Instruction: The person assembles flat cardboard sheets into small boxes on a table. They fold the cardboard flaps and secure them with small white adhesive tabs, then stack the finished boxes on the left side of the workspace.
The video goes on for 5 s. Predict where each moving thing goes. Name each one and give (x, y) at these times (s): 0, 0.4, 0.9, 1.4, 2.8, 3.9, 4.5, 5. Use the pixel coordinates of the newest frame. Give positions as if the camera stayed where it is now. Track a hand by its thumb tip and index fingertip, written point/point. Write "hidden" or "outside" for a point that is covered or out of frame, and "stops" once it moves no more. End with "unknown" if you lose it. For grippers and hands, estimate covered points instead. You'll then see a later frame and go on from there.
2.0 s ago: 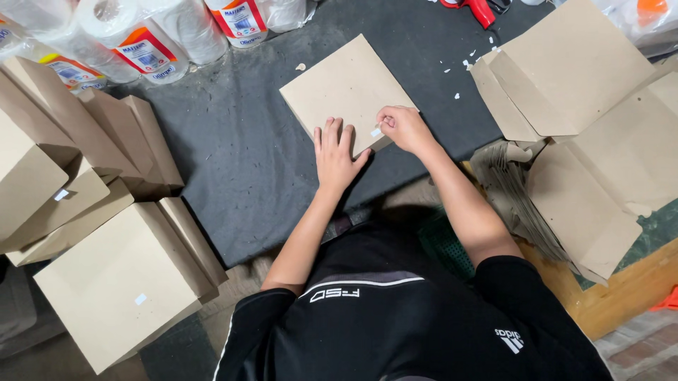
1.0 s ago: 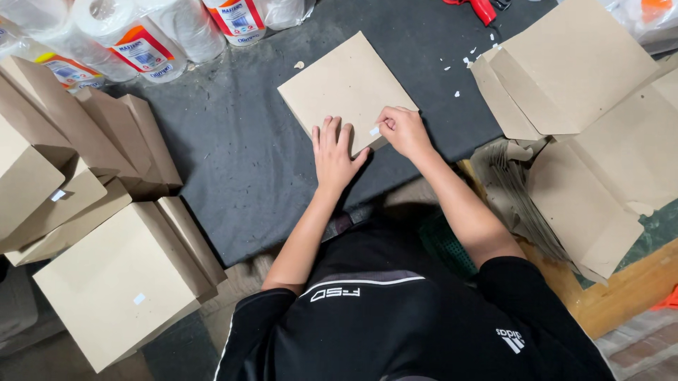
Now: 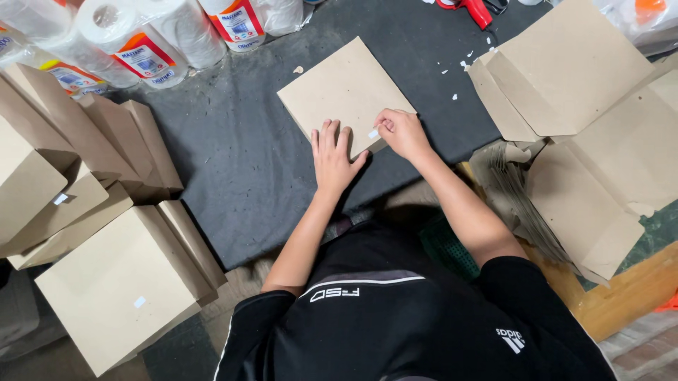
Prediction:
left hand: (367, 153)/(349, 129) (367, 154)/(349, 129) (366, 154)/(349, 128) (373, 145)/(374, 128) (373, 146)/(375, 133) (374, 146)/(374, 137) (375, 144)/(376, 135) (375, 144)/(377, 127)

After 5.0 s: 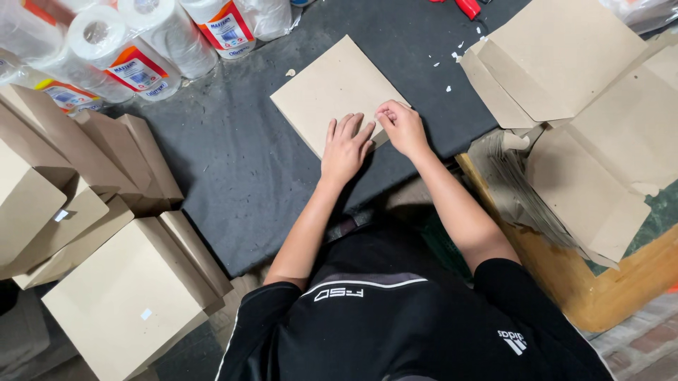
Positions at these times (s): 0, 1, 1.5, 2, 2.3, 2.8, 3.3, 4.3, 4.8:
small white sticker: hidden hidden hidden hidden hidden (399, 120) (441, 99) hidden hidden
left hand: (372, 141)/(373, 125) (372, 147)/(373, 129) (373, 143)/(373, 139) (366, 133)/(362, 134) (368, 132)/(366, 133) (396, 124)/(395, 118) (437, 99)/(441, 96) (449, 49)/(454, 47) (349, 100)/(348, 91)
right hand: (380, 116)/(378, 111) (381, 115)/(379, 112) (382, 115)/(379, 112) (384, 116)/(382, 116) (389, 126)/(385, 134) (412, 124)/(407, 130) (449, 104)/(444, 109) (474, 80)/(469, 84) (425, 82)/(422, 89)

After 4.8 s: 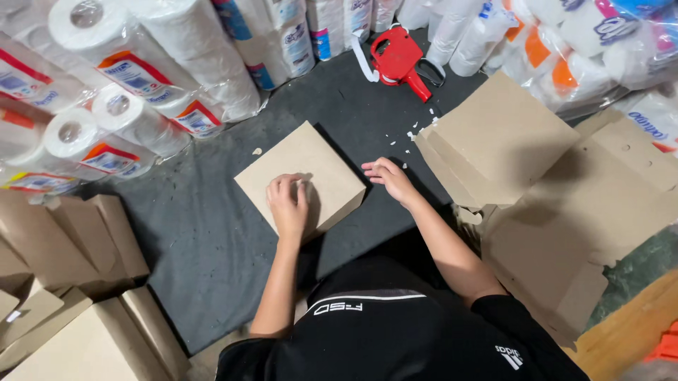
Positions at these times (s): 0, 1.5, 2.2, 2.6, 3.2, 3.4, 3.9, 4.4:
brown cardboard box: (301, 180) (402, 148) (511, 132) (506, 133) (506, 114) (506, 114) (495, 114) (495, 114)
left hand: (301, 187)/(299, 180) (343, 177)/(334, 153) (460, 113)/(464, 95) (438, 118)/(433, 108) (452, 135)/(435, 117) (445, 143)/(437, 124) (403, 181)/(407, 173) (379, 196)/(371, 196)
right hand: (375, 168)/(373, 174) (470, 187)/(464, 188) (554, 187)/(553, 185) (538, 196)/(534, 196) (518, 182)/(515, 180) (523, 185)/(520, 184) (525, 184)/(523, 183) (449, 180)/(445, 179)

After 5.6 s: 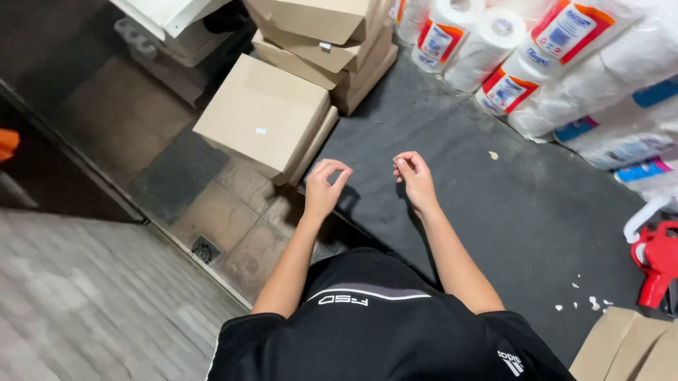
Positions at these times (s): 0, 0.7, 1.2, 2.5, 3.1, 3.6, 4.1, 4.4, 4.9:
brown cardboard box: (263, 114) (269, 113) (270, 117) (439, 134) (488, 181) (501, 197) (506, 206) (513, 226) (520, 234)
left hand: (350, 170)/(350, 172) (271, 164)/(251, 169) (276, 165)/(256, 167) (409, 199)/(390, 166) (459, 224)/(438, 206) (456, 243)/(462, 240) (456, 205)/(458, 188) (455, 228)/(464, 215) (467, 244)/(472, 230)
right hand: (400, 160)/(396, 159) (323, 141)/(321, 143) (317, 151)/(315, 155) (462, 194)/(461, 190) (507, 233)/(502, 231) (532, 252)/(531, 248) (531, 270)/(528, 265) (540, 290)/(540, 288) (550, 303)/(547, 300)

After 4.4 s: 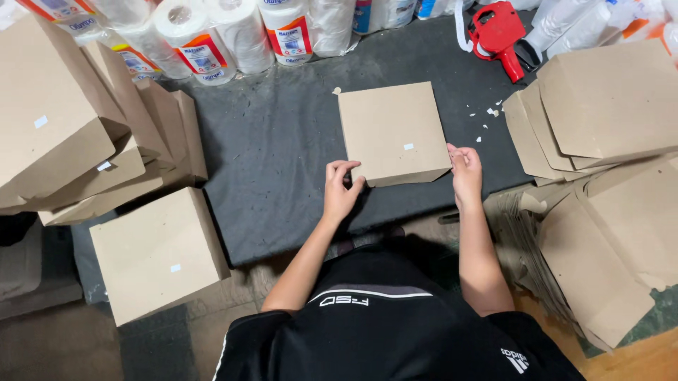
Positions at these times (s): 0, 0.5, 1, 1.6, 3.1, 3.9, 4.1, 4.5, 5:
left hand: (362, 179)/(358, 165) (380, 183)/(371, 170) (406, 172)/(406, 163) stops
right hand: (454, 153)/(453, 152) (467, 157)/(463, 157) (446, 159)/(447, 154) (425, 148)/(423, 144) stops

